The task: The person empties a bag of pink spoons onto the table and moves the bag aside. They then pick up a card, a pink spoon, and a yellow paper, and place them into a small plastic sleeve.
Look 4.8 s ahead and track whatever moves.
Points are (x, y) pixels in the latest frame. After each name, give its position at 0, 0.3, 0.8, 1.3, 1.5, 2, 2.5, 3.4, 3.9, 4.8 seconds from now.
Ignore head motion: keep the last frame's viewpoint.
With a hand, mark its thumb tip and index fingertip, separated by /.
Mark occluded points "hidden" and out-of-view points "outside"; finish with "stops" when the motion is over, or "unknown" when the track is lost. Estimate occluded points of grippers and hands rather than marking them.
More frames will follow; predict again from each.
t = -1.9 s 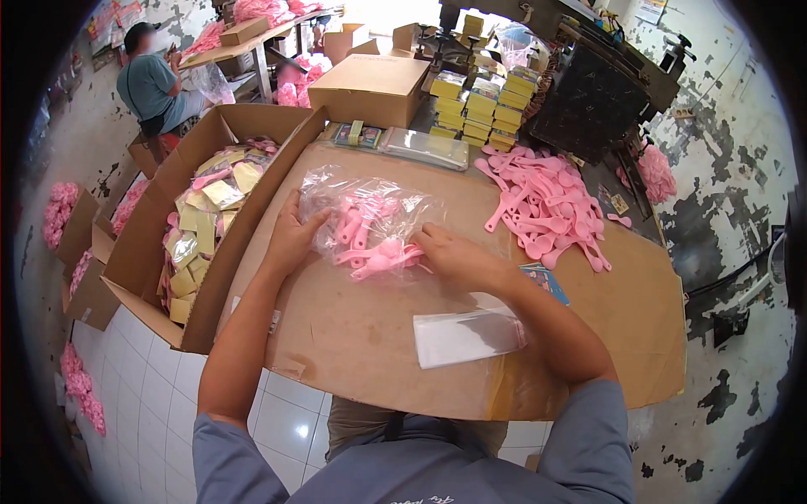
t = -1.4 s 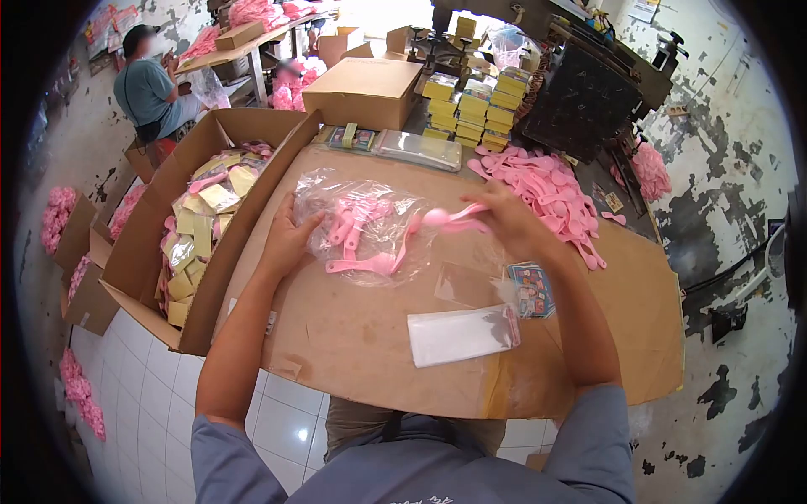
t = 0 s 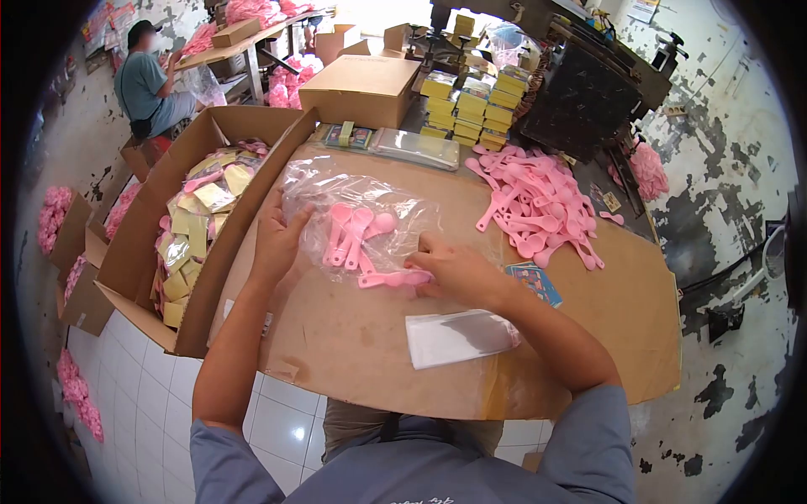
large clear plastic bag: (359, 217) (360, 225) (363, 230) (362, 230) (367, 234) (371, 233) (369, 239) (368, 239) (363, 240) (361, 236)
second bunch of pink spoons: (396, 278) (456, 243) hidden hidden hidden hidden hidden hidden hidden hidden
third bunch of pink spoons: (352, 236) (352, 236) (352, 236) (350, 257) (396, 264) hidden hidden hidden hidden hidden
pair of pink spoons: (373, 237) (373, 237) (373, 237) (373, 237) (373, 237) (373, 237) (394, 252) hidden hidden hidden
pink plastic spoon: (334, 232) (334, 232) (334, 232) (334, 232) (334, 232) (334, 232) (334, 232) (355, 275) (501, 465) hidden
left hand: (314, 207)/(298, 176) (310, 208)/(298, 180) (317, 209)/(307, 178) (321, 213)/(314, 185) (320, 214)/(312, 186) (323, 213)/(317, 187) (322, 213)/(316, 189) (320, 217)/(317, 192) (305, 219)/(293, 193) (323, 224)/(298, 197)
right hand: (420, 286)/(415, 268) (470, 262)/(469, 236) (425, 265)/(410, 251) (388, 247)/(388, 233) (439, 257)/(434, 241) (450, 252)/(442, 243) (418, 272)/(411, 259) (379, 262)/(361, 242) (520, 463)/(512, 462) (540, 293)/(543, 292)

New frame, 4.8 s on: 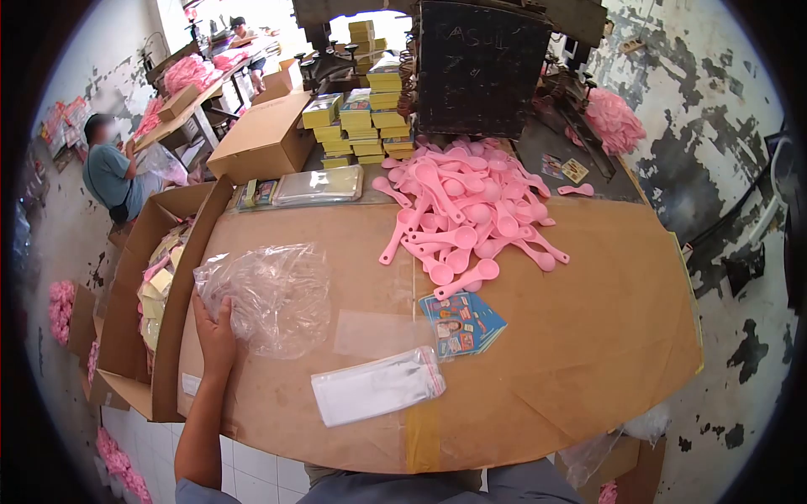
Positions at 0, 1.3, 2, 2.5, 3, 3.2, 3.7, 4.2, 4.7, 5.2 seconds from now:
large clear plastic bag: (267, 299) (268, 301) (269, 300) (277, 291) (321, 398) (425, 476) (334, 478) (426, 493) (406, 466) (510, 459)
left hand: (225, 299)/(203, 278) (228, 300)/(205, 279) (229, 300)/(208, 279) (249, 312)/(223, 280) (236, 409)/(218, 377) (364, 495)/(367, 476) (345, 484)/(310, 465) (381, 463)/(385, 441) (405, 473)/(373, 447) (470, 499)/(494, 475)
right hand: (507, 302)/(512, 299) (498, 286)/(505, 280) (498, 286)/(506, 277) (518, 374)/(528, 361) outside (367, 489)/(370, 430) outside/(349, 456) (460, 491)/(444, 472) outside/(450, 472) (499, 474)/(506, 463)

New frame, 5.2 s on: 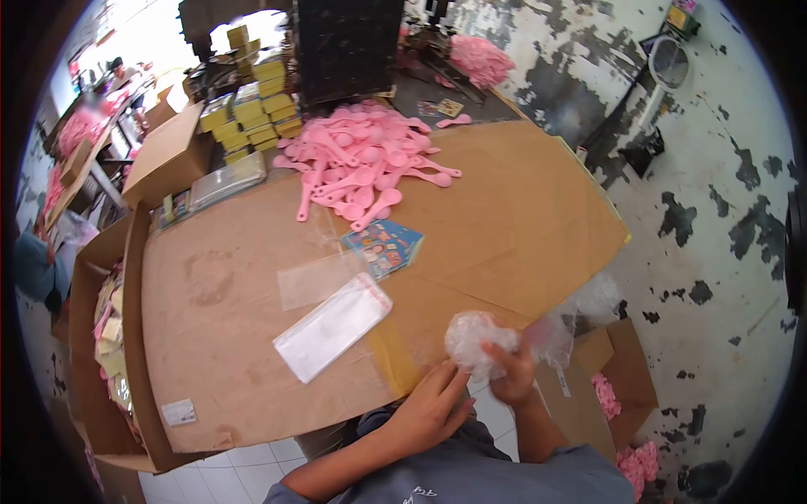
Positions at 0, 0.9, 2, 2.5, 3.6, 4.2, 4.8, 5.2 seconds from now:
large clear plastic bag: (479, 341) hidden (613, 284) (602, 294) (591, 292) (589, 300) (593, 301) hidden
left hand: (466, 395)/(471, 355) (484, 428)/(502, 402) (585, 308)/(575, 308) (589, 303)/(583, 307) (595, 304)/(591, 305) (590, 305)/(584, 308) (585, 311)/(579, 312) (595, 317)/(585, 319)
right hand: (478, 363)/(477, 343) (587, 281)/(593, 266) (609, 290)/(623, 273) (600, 304)/(598, 287) (562, 298)/(551, 279) (572, 305)/(560, 286) (587, 305)/(574, 295) (602, 307)/(594, 307)

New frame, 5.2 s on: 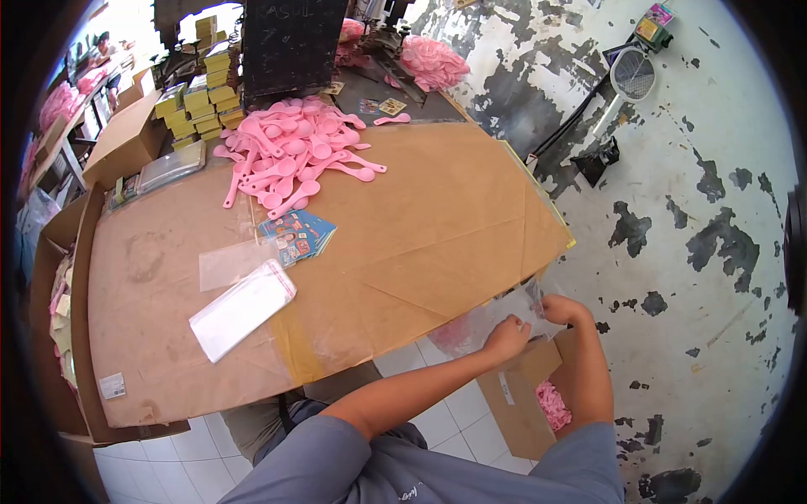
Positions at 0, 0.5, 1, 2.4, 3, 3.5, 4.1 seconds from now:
small clear plastic sleeve: (235, 263) (235, 263) (235, 263) (213, 277) (208, 288) (214, 293) (215, 297)
blue picture card with yellow back: (290, 238) (290, 238) (290, 238) (293, 229) (234, 238) (239, 229) (239, 232)
left hand: (527, 322)/(517, 324) (346, 461)/(362, 434) (181, 415)/(170, 401) (195, 271)/(205, 261) (195, 256)/(207, 260) (205, 262)/(213, 268) (203, 266)/(211, 270)
right hand: (538, 313)/(530, 313) (460, 244)/(463, 225) (384, 130)/(383, 115) (309, 206)/(308, 202) (244, 235)/(240, 226) (254, 230)/(248, 210) (254, 229)/(246, 212)

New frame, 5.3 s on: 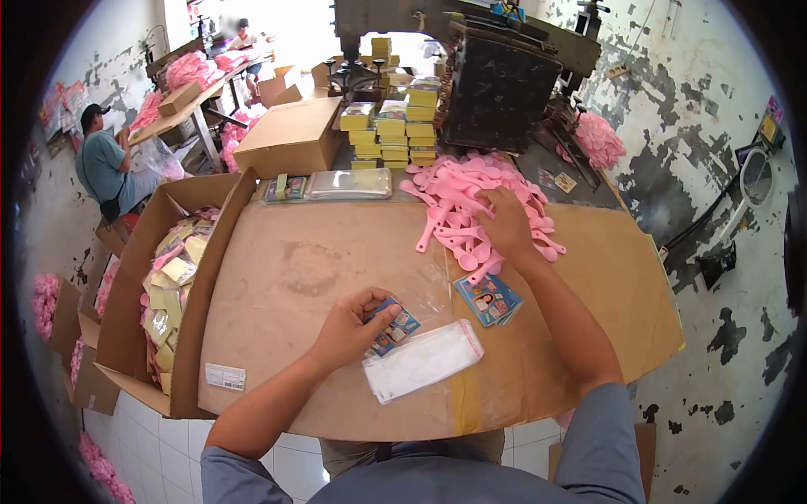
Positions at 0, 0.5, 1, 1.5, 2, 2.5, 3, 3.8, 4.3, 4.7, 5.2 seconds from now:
small clear plastic sleeve: (396, 323) (386, 314) (395, 325) (398, 332) (394, 337) (385, 338) (381, 348) (378, 330) (391, 332) (403, 332) (412, 335)
blue picture card with yellow back: (391, 326) (380, 316) (391, 328) (394, 341) (392, 346) (386, 343) (381, 357) (379, 335) (391, 340) (403, 333) (412, 336)
pink plastic spoon: (485, 205) (432, 267) (411, 298) (406, 308) (403, 321) hidden hidden (385, 362) (395, 368) (405, 360) (414, 361)
left hand: (394, 307)/(397, 305) (383, 296)/(386, 288) (394, 307)/(400, 299) (393, 310)/(406, 312) (392, 310)/(412, 298) (391, 310)/(394, 284) (397, 327)/(391, 288) (382, 300)/(386, 280) (388, 304)/(395, 297) (390, 308)/(400, 295) (392, 318)/(408, 306)
right hand: (478, 209)/(480, 195) (457, 268)/(449, 259) (429, 287)/(422, 270) (444, 287)/(412, 241) (405, 301)/(400, 296) (408, 273)/(407, 264) (398, 301)/(392, 290) (636, 272)/(643, 243) (405, 317)/(396, 297) (421, 306)/(414, 299) (439, 308)/(425, 304)

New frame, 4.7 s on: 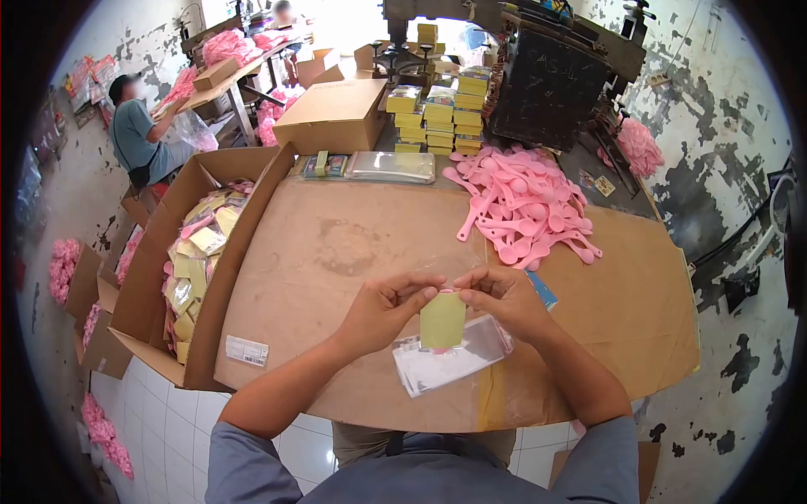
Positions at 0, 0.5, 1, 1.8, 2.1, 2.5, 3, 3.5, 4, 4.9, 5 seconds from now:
small clear plastic sleeve: (443, 320) (451, 324) (454, 326) (313, 182) (215, 213) hidden hidden hidden hidden hidden hidden
blue picture card with yellow back: (443, 321) (451, 325) (454, 327) (309, 182) (215, 213) hidden hidden hidden hidden hidden hidden
pink plastic spoon: (440, 349) (449, 351) (452, 357) (348, 185) hidden hidden hidden hidden hidden hidden hidden
blue picture card with yellow back: (541, 290) (541, 290) (541, 290) (541, 290) (541, 290) (538, 289) (560, 297) (522, 321) (523, 295) (502, 307) (486, 328)
small clear plastic sleeve: hidden hidden hidden (451, 352) (451, 352) (451, 352) (449, 345) (429, 338) (418, 331) (436, 341) (438, 346)
left hand: (432, 294)/(442, 282) (432, 304)/(449, 293) (438, 304)/(450, 292) (288, 211)/(300, 199) (419, 277)/(418, 265) (449, 330)/(450, 318) (442, 319)/(448, 310) (448, 308)/(449, 308) (443, 302)/(454, 286) (453, 313)/(458, 308) (452, 315)/(457, 308)
right hand: (462, 295)/(455, 287) (479, 299)/(466, 293) (473, 304)/(464, 288) (497, 290)/(494, 263) (511, 314)/(507, 295) (535, 294)/(539, 284) (536, 300)/(533, 293) (497, 321)/(493, 310) (504, 292)/(501, 280) (487, 315)/(486, 301) (482, 324)/(477, 311)

